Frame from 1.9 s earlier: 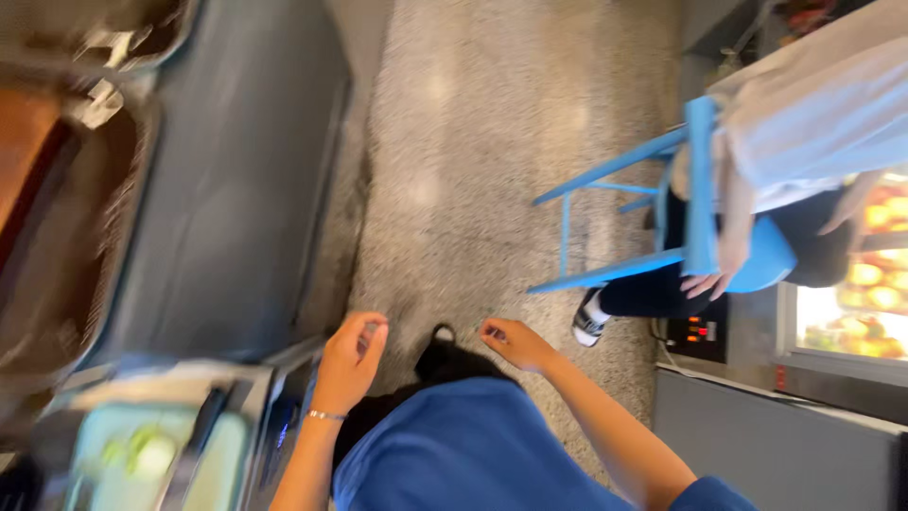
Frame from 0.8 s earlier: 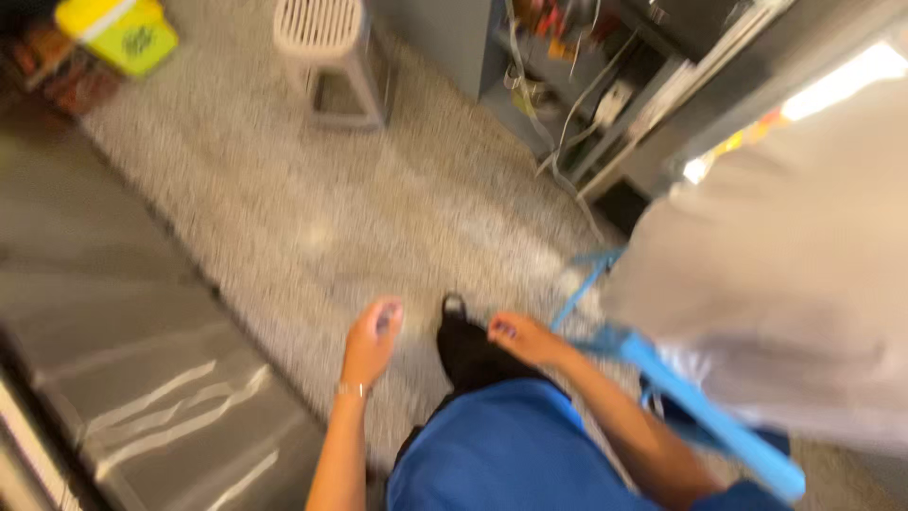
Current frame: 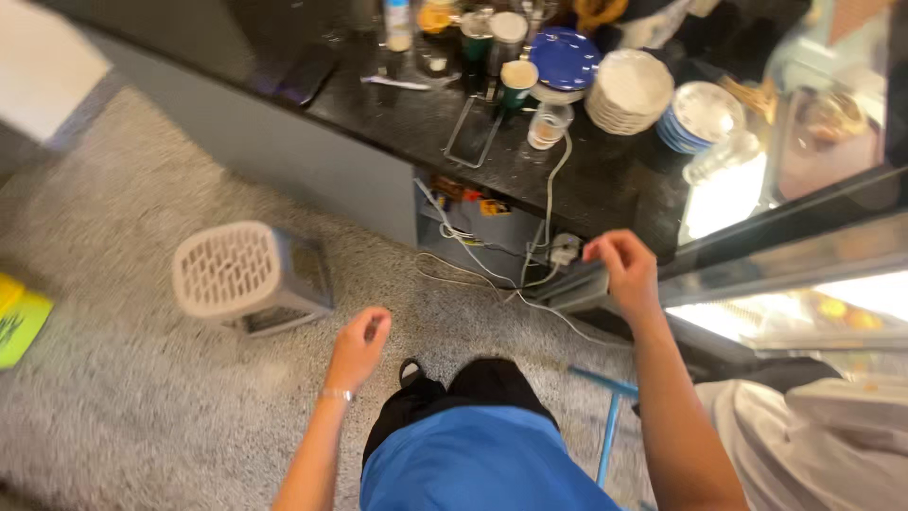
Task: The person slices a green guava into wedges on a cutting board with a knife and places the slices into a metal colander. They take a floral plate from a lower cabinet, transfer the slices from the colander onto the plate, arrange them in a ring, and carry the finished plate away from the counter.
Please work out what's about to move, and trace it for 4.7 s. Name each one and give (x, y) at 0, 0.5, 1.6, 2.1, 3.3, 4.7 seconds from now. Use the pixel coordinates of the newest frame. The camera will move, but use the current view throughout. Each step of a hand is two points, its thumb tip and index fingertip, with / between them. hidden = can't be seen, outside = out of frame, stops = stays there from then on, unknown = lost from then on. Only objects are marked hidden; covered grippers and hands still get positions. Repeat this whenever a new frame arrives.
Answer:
glossy dark blue plates: (563, 60) (563, 60) (558, 51) (559, 37) stops
white plate with dark patterned rim: (558, 97) (558, 97) (558, 97) (558, 97) (540, 82) (550, 72)
left hand: (390, 319)/(390, 313) (439, 177)/(440, 177) (529, 99)/(531, 94) (532, 52)/(540, 44) (541, 53)/(546, 36) (531, 65)/(546, 42)
right hand: (602, 237)/(598, 240) (574, 97)/(579, 71) (593, 43)/(593, 36) (562, 64)/(562, 52) (556, 92)/(556, 92) (552, 105)/(553, 106)

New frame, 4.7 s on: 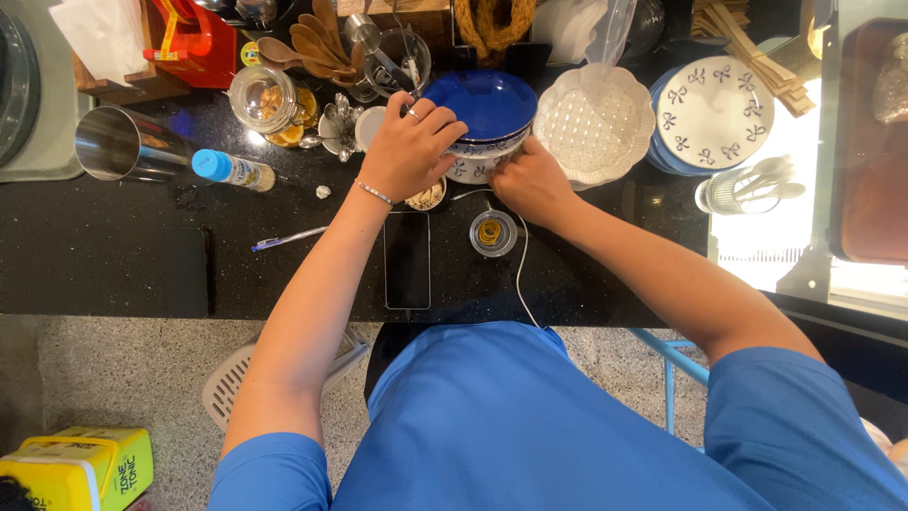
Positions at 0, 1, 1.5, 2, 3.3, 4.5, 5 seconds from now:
glossy dark blue plates: (477, 105) (482, 102) (480, 108) (480, 96) (459, 89) hidden hidden
left hand: (454, 160)/(461, 130) (446, 158)/(464, 128) (443, 167)/(463, 140) (452, 157)/(466, 130) (467, 142)/(460, 121) outside outside
right hand: (500, 181)/(502, 178) (505, 159)/(509, 154) (504, 169)/(508, 168) (508, 160)/(516, 162) (537, 128)/(535, 126) outside outside

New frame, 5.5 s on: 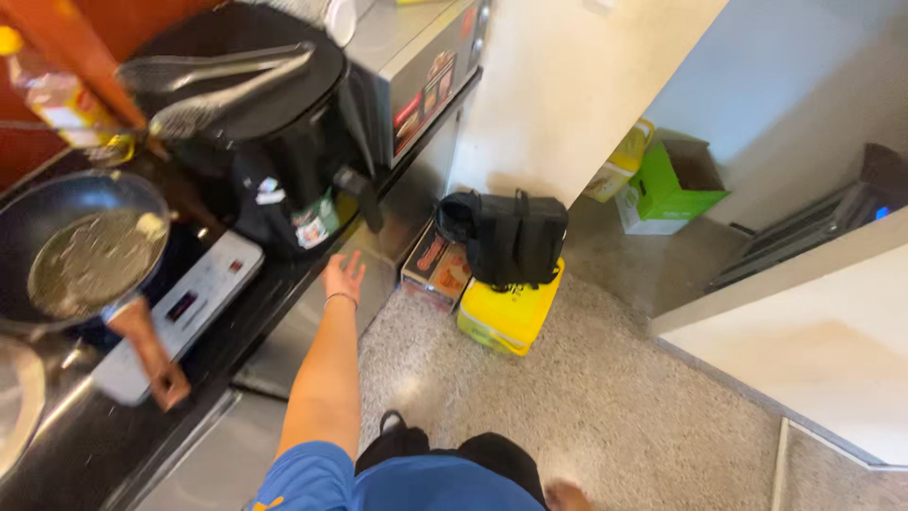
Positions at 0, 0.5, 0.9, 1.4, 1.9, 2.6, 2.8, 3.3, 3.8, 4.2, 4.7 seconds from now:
stainless steel cabinet door: (333, 305) (325, 314) (332, 360) (295, 410) (291, 455) (302, 425) (305, 418) stops
left hand: (345, 248)/(326, 250) (332, 229)/(331, 242) (374, 328)/(369, 334) (338, 435)/(301, 464) (295, 485)/(263, 506) unknown
right hand: (536, 463)/(537, 476) (557, 352)/(557, 362) (507, 259)/(508, 265) (409, 350)/(411, 352) (404, 357)/(404, 361) (353, 333)/(352, 336) (355, 330)/(354, 333) (366, 337)/(363, 338) (363, 291)/(361, 285) (346, 228)/(347, 221) (336, 219)/(339, 215)

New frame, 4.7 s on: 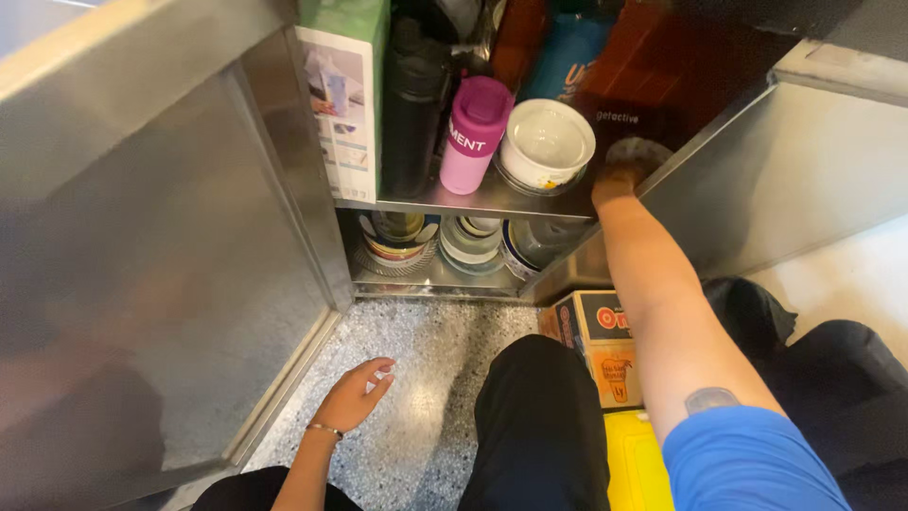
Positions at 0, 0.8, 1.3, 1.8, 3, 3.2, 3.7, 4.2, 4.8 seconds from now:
white plate with pink floral pattern: (638, 156) (644, 81) (623, 78) (570, 307) hidden hidden hidden hidden hidden
stainless steel cabinet door: (156, 263) (156, 263) (156, 263) (156, 263) outside outside outside hidden hidden
left hand: (397, 376)/(398, 358) (390, 381)/(390, 363) (403, 384)/(405, 365) (415, 334)/(454, 299) unknown
right hand: (604, 177)/(610, 179) (648, 105)/(654, 91) (650, 142)/(645, 131) (672, 355)/(643, 340) outside outside outside/(21, 367) unknown

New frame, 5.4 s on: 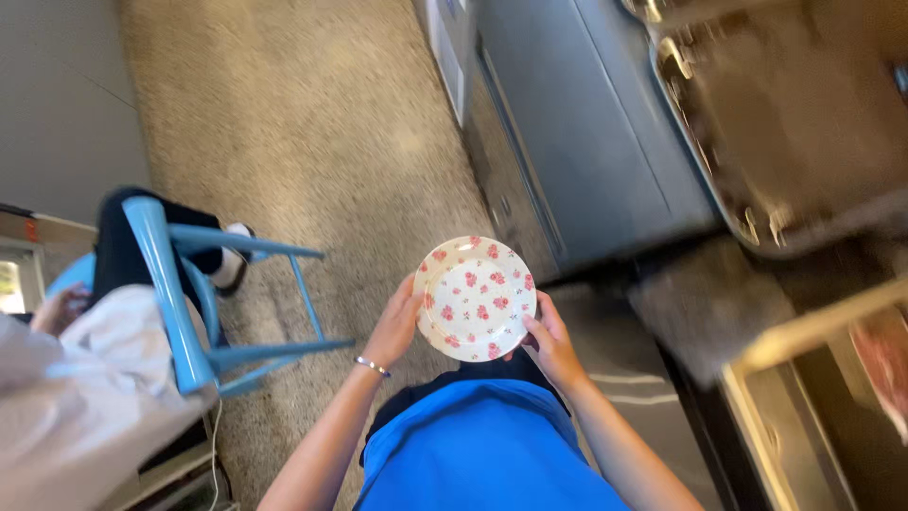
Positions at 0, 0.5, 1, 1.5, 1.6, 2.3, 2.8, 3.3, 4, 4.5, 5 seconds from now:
white plate with pink floral pattern: (475, 298) (398, 50) outside outside outside outside outside outside outside stops
left hand: (423, 297)/(428, 274) (356, 80)/(373, 81) outside outside outside outside outside outside outside outside outside
right hand: (528, 319)/(521, 294) (453, 67)/(447, 54) outside outside outside outside outside outside outside outside outside

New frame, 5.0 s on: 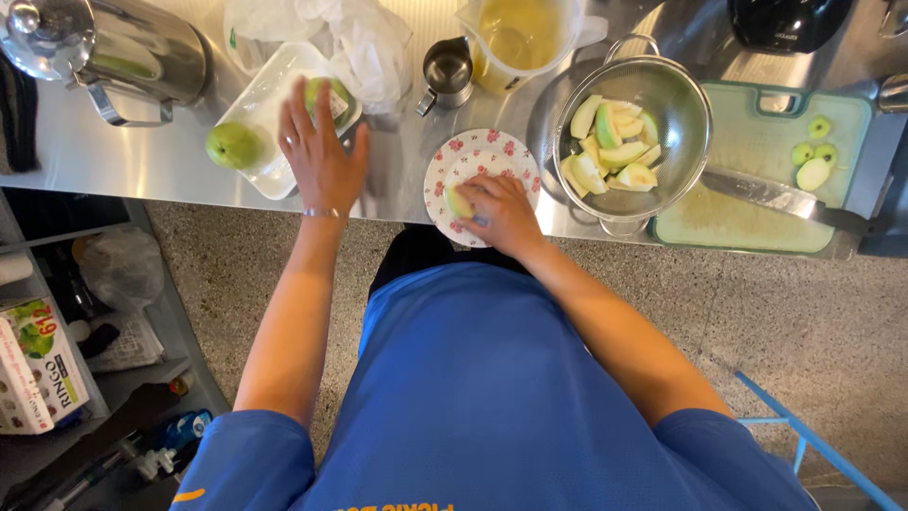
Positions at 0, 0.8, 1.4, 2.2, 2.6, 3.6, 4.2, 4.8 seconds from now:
green guava wedge: (607, 126) (610, 139) (496, 165) (458, 172) (458, 172) (466, 177) (466, 175) (459, 171)
green guava wedge: hidden hidden hidden hidden hidden (597, 115) (484, 163) (473, 153)
left hand: (365, 130)/(330, 87) (453, 216)/(446, 189) (455, 208)/(448, 170) (451, 211)/(443, 178) (455, 188)/(434, 149) (476, 207)/(456, 162) (477, 192)/(455, 152) (462, 213)/(436, 165)
right hand: (461, 221)/(458, 191) (578, 145)/(589, 129) (503, 184)/(508, 150) (502, 174)/(500, 157) (583, 131)/(602, 130) (567, 149)/(584, 129) (483, 187)/(491, 151) (475, 173)/(484, 148)

